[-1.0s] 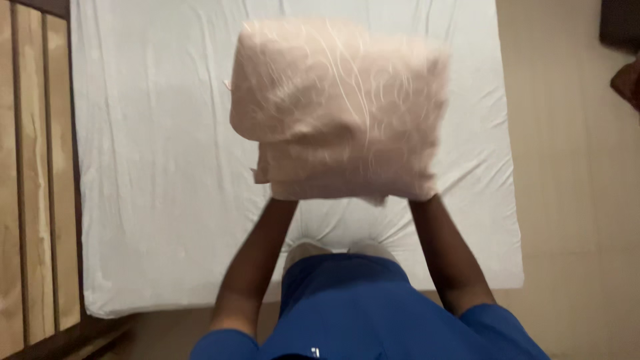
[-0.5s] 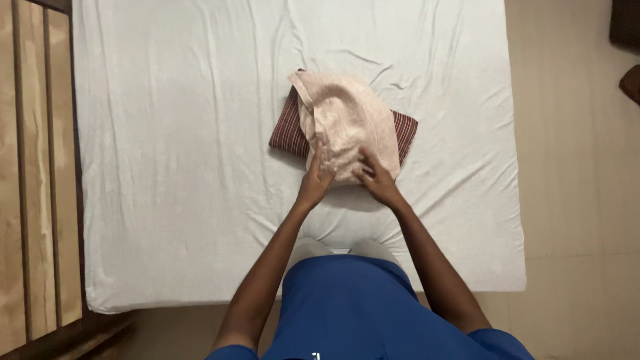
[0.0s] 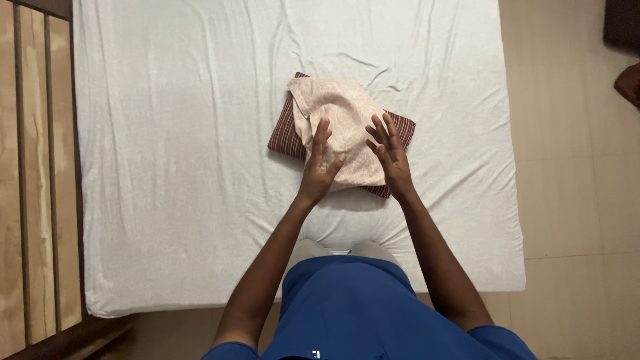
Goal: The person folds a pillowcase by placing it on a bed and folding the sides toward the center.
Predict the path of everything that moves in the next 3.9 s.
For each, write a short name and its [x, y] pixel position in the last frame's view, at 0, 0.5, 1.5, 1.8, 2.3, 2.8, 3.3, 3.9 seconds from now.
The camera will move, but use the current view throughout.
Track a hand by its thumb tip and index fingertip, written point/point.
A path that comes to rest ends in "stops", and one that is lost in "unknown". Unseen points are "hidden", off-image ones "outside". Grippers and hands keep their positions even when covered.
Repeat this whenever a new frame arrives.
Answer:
left hand: [345, 158]/[323, 119] [341, 155]/[321, 121] [292, 157]/[283, 123] [275, 157]/[267, 127] [298, 162]/[291, 132] [357, 167]/[342, 140] [377, 148]/[349, 118] [350, 148]/[333, 119]
right hand: [377, 145]/[386, 114] [377, 146]/[382, 115] [350, 138]/[358, 107] [334, 137]/[344, 108] [361, 149]/[376, 117] [408, 158]/[419, 127] [438, 132]/[453, 96] [411, 144]/[437, 108]

